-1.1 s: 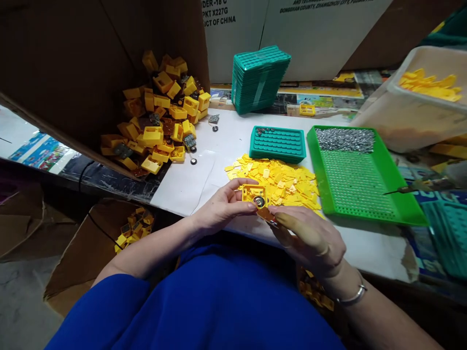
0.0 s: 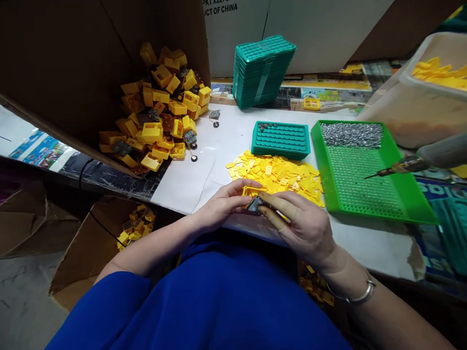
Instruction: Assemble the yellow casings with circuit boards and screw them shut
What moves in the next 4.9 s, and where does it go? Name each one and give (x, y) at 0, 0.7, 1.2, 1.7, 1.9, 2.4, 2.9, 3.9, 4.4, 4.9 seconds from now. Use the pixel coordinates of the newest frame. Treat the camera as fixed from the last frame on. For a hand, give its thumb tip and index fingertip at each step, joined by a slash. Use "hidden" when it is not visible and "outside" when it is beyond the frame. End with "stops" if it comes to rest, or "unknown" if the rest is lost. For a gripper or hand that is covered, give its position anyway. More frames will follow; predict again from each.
yellow plastic casing: (253, 195) (252, 203) (260, 202) (279, 221) (293, 215) (298, 218) (300, 217) (298, 217) (299, 218) (259, 195)
small circuit board: (255, 205) (253, 204) (260, 201) (279, 221) (294, 215) (299, 218) (300, 217) (299, 218) (299, 218) hidden
grey electric screwdriver: (438, 156) (438, 156) (438, 156) outside outside outside outside outside outside outside
left hand: (259, 199)/(261, 189) (253, 201)/(265, 195) (261, 206)/(266, 196) (279, 222)/(288, 213) (294, 219)/(300, 209) (300, 218)/(304, 209) (302, 218)/(304, 209) (298, 219)/(305, 209) (296, 219)/(304, 209) (265, 192)/(259, 194)
right hand: (263, 207)/(257, 195) (260, 202)/(248, 193) (257, 201)/(258, 190) outside outside (466, 156)/(422, 173) (452, 157)/(418, 176) (414, 203)/(376, 203) outside/(405, 193) (316, 154)/(313, 147)

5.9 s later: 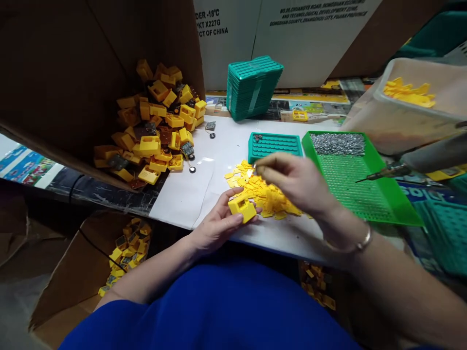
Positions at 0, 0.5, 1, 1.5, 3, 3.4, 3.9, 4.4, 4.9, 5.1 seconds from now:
yellow plastic casing: (242, 207) (250, 213) (250, 213) (243, 212) (220, 210) (228, 209) (253, 217) (268, 215) (278, 221) (273, 220)
flat yellow battery cover: hidden hidden hidden hidden (256, 209) (253, 206) (263, 212) (271, 209) (279, 219) (274, 217)
left hand: (246, 214)/(244, 191) (259, 222)/(251, 198) (252, 215)/(251, 203) (249, 221)/(243, 200) (223, 204)/(223, 198) (234, 204)/(230, 198) (258, 211)/(256, 206) (270, 210)/(273, 207) (280, 225)/(287, 221) (277, 226)/(285, 220)
right hand: (256, 168)/(253, 169) (258, 207)/(257, 208) (264, 171)/(261, 171) (263, 137)/(260, 138) (252, 216)/(259, 218) (258, 208)/(249, 203) (271, 219)/(266, 218) (279, 213)/(274, 212) (275, 221)/(273, 211) (272, 219)/(273, 218)

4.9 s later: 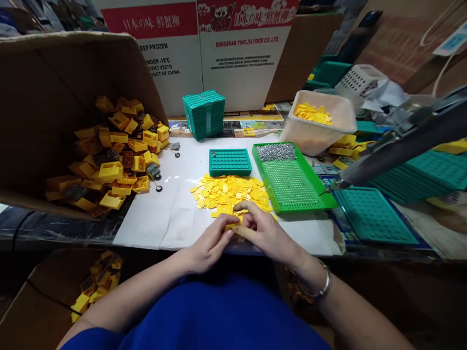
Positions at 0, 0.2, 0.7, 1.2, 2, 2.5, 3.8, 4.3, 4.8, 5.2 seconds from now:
yellow plastic casing: (233, 226) (231, 226) (231, 230) (248, 231) (248, 231) (249, 227) (140, 276) hidden hidden hidden
grey electric screwdriver: (405, 143) (405, 143) (405, 143) (359, 142) (364, 156) (335, 178) hidden hidden hidden hidden
flat yellow battery cover: (234, 224) (231, 223) (232, 224) (250, 226) (249, 225) (249, 222) hidden hidden hidden hidden
yellow plastic casing: hidden hidden hidden hidden hidden hidden (135, 196) (136, 192) (164, 225) (168, 242)
small circuit board: hidden hidden hidden hidden hidden hidden hidden hidden (162, 210) (177, 220)
left hand: (233, 229)/(241, 224) (232, 230)/(240, 224) (241, 227)/(238, 223) (266, 229)/(256, 227) (264, 227)/(255, 225) (253, 226)/(254, 219) (152, 291)/(155, 281) (143, 206)/(147, 200) (177, 231)/(173, 234) (176, 250)/(178, 249)
right hand: (232, 226)/(231, 218) (229, 225)/(232, 224) (340, 165)/(372, 144) (325, 153)/(327, 156) (326, 165)/(324, 172) (353, 169)/(327, 166) unknown

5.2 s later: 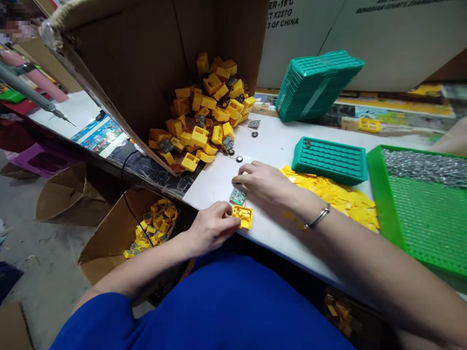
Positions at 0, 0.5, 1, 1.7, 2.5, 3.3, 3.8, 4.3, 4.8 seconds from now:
yellow plastic casing: (242, 217) (263, 223) (275, 227) (293, 232) (305, 224) (278, 203) (296, 221) (298, 223) (292, 215)
small circuit board: (238, 196) (274, 208) (279, 213) (294, 219) hidden (286, 207) (291, 204) (298, 207) (300, 206)
left hand: (238, 226)/(237, 225) (255, 230)/(255, 230) (257, 236)/(270, 211) (290, 252)/(281, 223) (313, 243)/(297, 213) (281, 214)/(265, 192) (304, 238)/(292, 211) (307, 245)/(297, 215) (306, 228)/(287, 206)
right hand: (244, 182)/(237, 183) (298, 233)/(294, 232) (302, 232)/(301, 233) (309, 233)/(298, 229) (303, 232)/(300, 231) (317, 227)/(314, 231) (301, 231)/(298, 227) (302, 230)/(301, 233) (305, 230)/(287, 227)

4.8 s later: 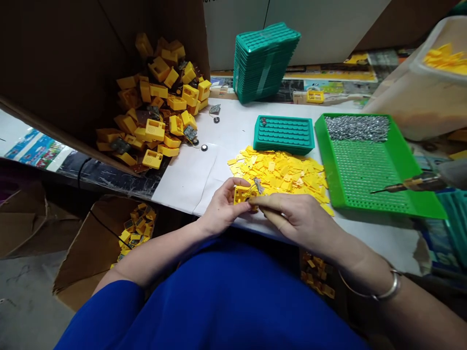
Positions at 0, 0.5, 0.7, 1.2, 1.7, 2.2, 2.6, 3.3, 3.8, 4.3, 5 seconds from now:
yellow plastic casing: (244, 196) (249, 206) (242, 199) (245, 189) (246, 189) (249, 192) (250, 190) (250, 194) (247, 192) (248, 195) (251, 200)
small circuit board: (258, 186) (270, 197) (267, 195) (258, 207) (255, 212) (269, 197) (247, 214) (265, 200) (255, 210) (253, 206) (254, 201)
left hand: (262, 206)/(247, 188) (250, 216)/(254, 196) (256, 206)/(248, 190) (254, 198)/(252, 180) (258, 194)/(252, 180) (261, 198)/(255, 183) (267, 199)/(256, 182) (261, 197)/(261, 185) (259, 197)/(256, 183) (257, 204)/(256, 191) (256, 205)/(261, 193)
right hand: (264, 207)/(249, 208) (272, 202)/(264, 188) (279, 205)/(263, 194) (269, 219)/(261, 198) (265, 220)/(246, 220) (272, 204)/(275, 199) (260, 223)/(248, 221) (272, 201)/(270, 200) (267, 222)/(255, 218) (262, 210)/(251, 204) (253, 197)/(246, 188)

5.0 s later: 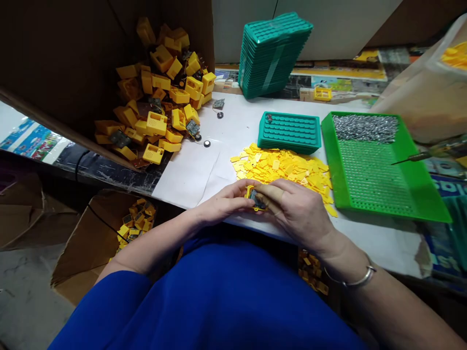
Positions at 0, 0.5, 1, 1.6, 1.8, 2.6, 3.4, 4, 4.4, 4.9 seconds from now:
grey electric screwdriver: (447, 151) (447, 151) hidden hidden hidden hidden outside outside outside outside
yellow plastic casing: (255, 198) (258, 204) (288, 211) (300, 212) (300, 212) (300, 211) (298, 213) (298, 213) (276, 189) (251, 181)
small circuit board: (258, 199) (259, 205) (288, 211) (300, 212) (300, 212) (300, 211) (299, 213) (298, 213) (278, 189) hidden
left hand: (260, 204)/(265, 192) (259, 206)/(267, 196) (290, 213)/(295, 201) (304, 214)/(304, 203) (304, 214)/(305, 203) (298, 213)/(304, 202) (296, 213)/(305, 203) (298, 213)/(304, 203) (286, 187)/(281, 176) (262, 179)/(255, 175)
right hand: (257, 196)/(249, 186) (267, 193)/(269, 185) outside outside outside unknown

